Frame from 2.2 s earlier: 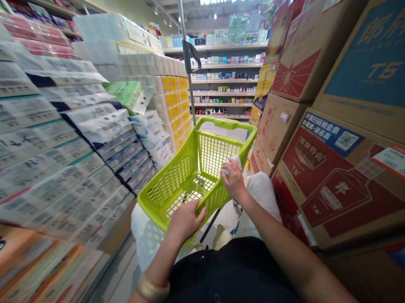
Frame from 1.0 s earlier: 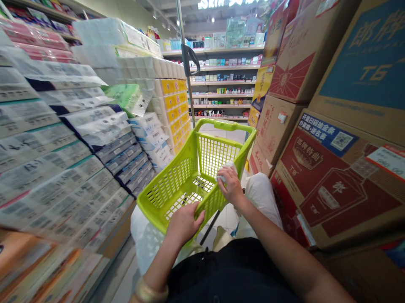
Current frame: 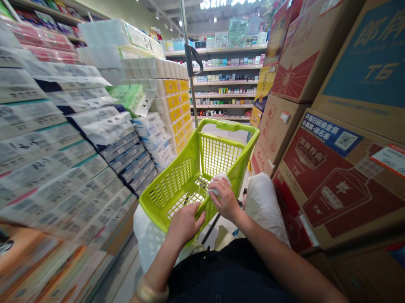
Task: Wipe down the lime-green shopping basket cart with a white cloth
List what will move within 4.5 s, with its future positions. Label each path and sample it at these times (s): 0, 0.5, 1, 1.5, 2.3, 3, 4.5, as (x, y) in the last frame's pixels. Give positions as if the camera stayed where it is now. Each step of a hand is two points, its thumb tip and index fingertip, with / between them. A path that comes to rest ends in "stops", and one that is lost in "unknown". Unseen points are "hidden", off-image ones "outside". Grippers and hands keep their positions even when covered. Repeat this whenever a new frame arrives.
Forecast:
white cloth: (218, 183) (232, 167) (236, 160) (223, 177) (215, 185) (240, 153) (247, 148)
left hand: (203, 212)/(202, 208) (203, 212)/(203, 207) (203, 213)/(202, 207) (203, 212)/(202, 207) (203, 212)/(202, 207) (204, 212)/(203, 209) (188, 201)/(187, 200)
right hand: (209, 193)/(206, 192) (223, 172)/(221, 172) (227, 167)/(224, 166) (217, 181)/(214, 179) (211, 189)/(208, 187) (234, 153)/(231, 153) (239, 151)/(236, 152)

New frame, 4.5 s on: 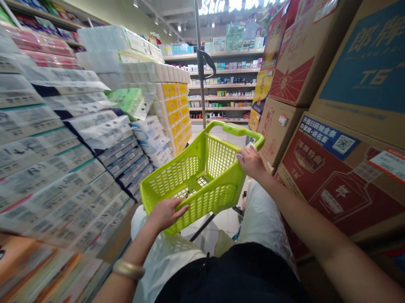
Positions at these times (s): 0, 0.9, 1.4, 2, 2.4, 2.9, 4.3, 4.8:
lime-green shopping basket cart: (201, 177) (205, 176) (205, 174) (206, 170) (207, 170) (203, 170) (194, 169) (191, 171)
white cloth: (247, 151) (267, 143) (260, 149) (261, 147) (263, 147) (260, 151) (219, 176) (217, 181)
left hand: (188, 206)/(186, 205) (174, 190)/(177, 190) (168, 186)/(165, 178) (208, 184)/(206, 169) (211, 184)/(208, 171) (200, 186)/(200, 173) (203, 177)/(211, 171) (201, 183)/(207, 171)
right hand: (238, 155)/(236, 156) (257, 148)/(254, 146) (252, 153)/(250, 151) (254, 150)/(251, 149) (258, 148)/(255, 147) (251, 154)/(249, 152) (215, 182)/(210, 178) (209, 187)/(205, 183)

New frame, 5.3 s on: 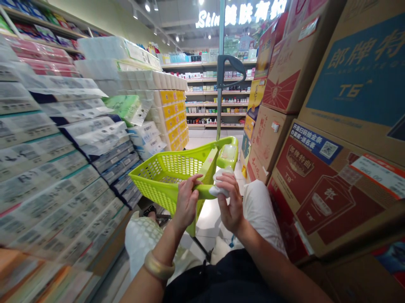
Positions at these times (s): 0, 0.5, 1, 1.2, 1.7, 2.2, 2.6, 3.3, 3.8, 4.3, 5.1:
lime-green shopping basket cart: (186, 176) (186, 176) (187, 176) (187, 177) (188, 177) (188, 178) (188, 174) (186, 176) (183, 185) (183, 183) (184, 175)
white cloth: (221, 183) (208, 183) (215, 187) (210, 188) (221, 180) (224, 168) (207, 175) (209, 159) (206, 161) (210, 160) (197, 179)
left hand: (196, 190)/(202, 177) (195, 190)/(202, 177) (194, 192)/(202, 180) (194, 193)/(201, 180) (194, 194)/(201, 196) (169, 195)/(180, 205) (197, 186)/(195, 183) (200, 188)/(191, 197) (196, 195)/(187, 205) (190, 193)/(184, 204) (186, 191)/(181, 203)
right hand: (220, 195)/(215, 188) (207, 185)/(203, 183) (210, 201)/(206, 194) (204, 197)/(200, 192) (222, 188)/(217, 181) (225, 173)/(220, 166) (207, 180)/(200, 174) (207, 158)/(205, 161) (204, 161)/(205, 167) (207, 161)/(207, 163) (189, 193)/(183, 191)

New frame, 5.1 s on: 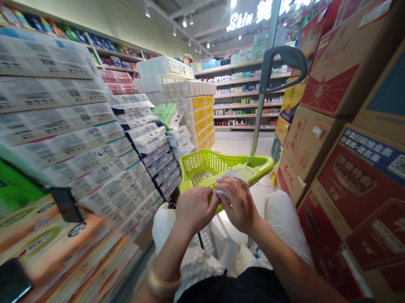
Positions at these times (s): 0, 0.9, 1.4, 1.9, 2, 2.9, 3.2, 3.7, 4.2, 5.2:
lime-green shopping basket cart: (215, 177) (218, 157) (216, 157) (214, 165) (215, 168) (220, 193) stops
white cloth: (228, 183) (252, 156) (231, 172) (243, 168) (226, 181) (252, 175) (249, 177) (251, 176) (248, 172) (214, 178)
left hand: (217, 192)/(212, 202) (210, 175)/(209, 184) (208, 174)/(208, 184) (210, 181)/(206, 194) (210, 183)/(205, 196) (202, 199)/(198, 209) (204, 200)/(197, 211) (203, 201)/(197, 211) (203, 200)/(196, 211) (205, 198)/(199, 207)
right hand: (220, 195)/(215, 192) (250, 163)/(246, 158) (229, 183)/(224, 179) (238, 179)/(234, 174) (222, 193)/(216, 187) (250, 181)/(243, 177) (242, 184)/(236, 182) (250, 176)/(243, 174) (246, 171)/(240, 170) (214, 177)/(214, 181)

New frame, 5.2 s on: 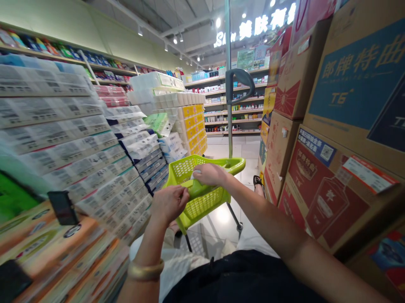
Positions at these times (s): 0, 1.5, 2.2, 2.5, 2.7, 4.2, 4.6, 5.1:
lime-green shopping basket cart: (199, 187) (197, 190) (196, 186) (194, 189) (192, 190) (214, 188) (210, 188) (205, 188)
white cloth: (196, 174) (220, 180) (238, 182) (237, 188) (235, 187) (202, 162) (200, 132) (117, 106)
left hand: (187, 190)/(183, 199) (165, 186)/(164, 176) (208, 178)/(204, 184) (201, 184)/(200, 187) (195, 188)/(197, 188) (196, 179)/(194, 162) (187, 170)/(184, 154) (140, 138)/(139, 124)
right hand: (194, 173)/(196, 177) (220, 180)/(216, 179) (243, 170)/(238, 167) (238, 172)/(236, 172) (235, 174)/(234, 174) (199, 155)/(212, 133) (206, 117)/(207, 105) (128, 132)/(92, 124)

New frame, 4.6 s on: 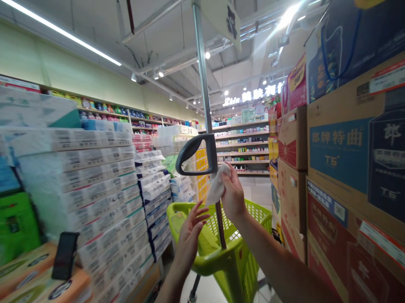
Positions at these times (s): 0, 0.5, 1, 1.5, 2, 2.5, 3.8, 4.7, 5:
white cloth: (217, 183) (166, 169) (171, 164) (210, 183) (212, 224) (213, 210) (213, 243) (224, 241) (207, 251)
left hand: (203, 219)/(200, 200) (174, 190)/(175, 179) (167, 186)/(168, 177) (176, 174)/(179, 162) (189, 191)/(190, 180) (207, 208)/(205, 193) (213, 233)/(212, 225) (205, 237)/(203, 231) (203, 237)/(202, 231)
right hand: (223, 173)/(223, 161) (169, 187)/(149, 182) (176, 186)/(160, 179) (218, 177)/(213, 166) (218, 214)/(212, 211) (213, 207)/(212, 196) (215, 250)/(208, 235) (223, 246)/(218, 237) (210, 259)/(202, 246)

